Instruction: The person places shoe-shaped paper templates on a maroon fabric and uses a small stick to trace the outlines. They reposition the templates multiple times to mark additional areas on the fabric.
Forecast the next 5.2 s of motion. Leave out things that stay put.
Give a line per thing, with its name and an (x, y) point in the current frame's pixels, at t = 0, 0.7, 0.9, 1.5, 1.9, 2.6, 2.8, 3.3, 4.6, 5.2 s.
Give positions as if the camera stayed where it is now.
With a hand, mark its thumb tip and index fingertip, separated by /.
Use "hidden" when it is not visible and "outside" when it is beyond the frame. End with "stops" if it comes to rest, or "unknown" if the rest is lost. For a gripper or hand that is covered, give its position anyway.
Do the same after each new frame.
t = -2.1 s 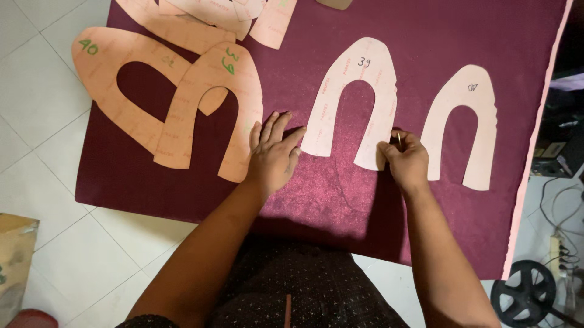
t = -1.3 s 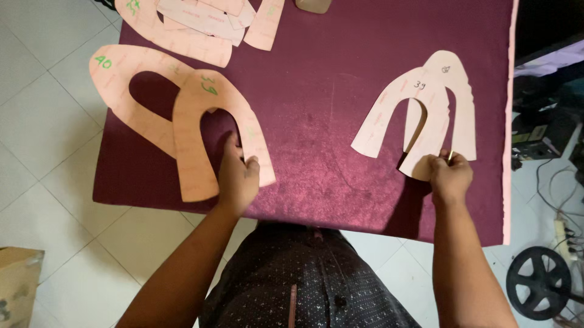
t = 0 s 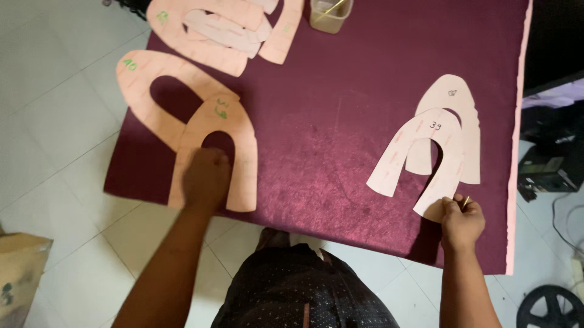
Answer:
pale pink U-shaped template with black 39: (433, 131) (444, 140) (446, 141) (447, 147) stops
peach-pink U-shaped template with green 40: (144, 74) (147, 69) (87, 34) (287, 167) (312, 189) (309, 183) (318, 173) (317, 183) (307, 181) (307, 182)
left hand: (222, 158)/(220, 156) (149, 105)/(125, 100) (100, 71)/(88, 73) (249, 180)/(249, 172) (283, 215)/(274, 196) (290, 236)/(268, 199) (296, 235)/(280, 199) (332, 259)/(339, 255) (286, 245)/(269, 210) (278, 236)/(269, 210)
right hand: (448, 195)/(453, 194) (455, 207)/(460, 206) (457, 205)/(463, 205) (409, 217)/(406, 220) (343, 243)/(342, 246) (341, 238)/(340, 240) (364, 234)/(352, 230) (351, 227)/(348, 222) (341, 224)/(344, 213) (340, 224)/(343, 215)

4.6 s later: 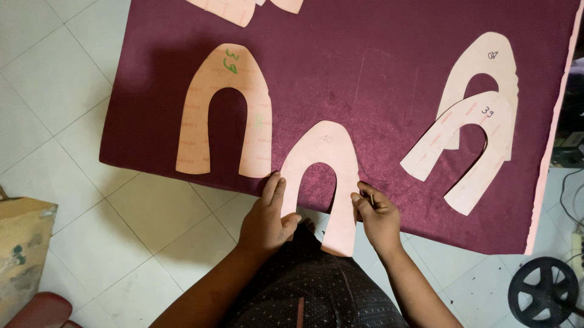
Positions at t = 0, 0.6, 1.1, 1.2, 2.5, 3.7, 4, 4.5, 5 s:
left hand: (297, 218)/(280, 180) (289, 208)/(279, 180) (290, 202)/(278, 175) (290, 200)/(278, 173) (288, 207)/(277, 178) (289, 198)/(279, 173) (290, 200)/(280, 174) (290, 203)/(281, 178) (292, 209)/(282, 185)
right hand: (355, 196)/(358, 185) (354, 196)/(357, 187) (355, 193)/(358, 182) (353, 191)/(359, 180) (353, 198)/(359, 184) (347, 217)/(356, 218) (351, 196)/(365, 179) (351, 194)/(361, 174) (353, 198)/(361, 181)

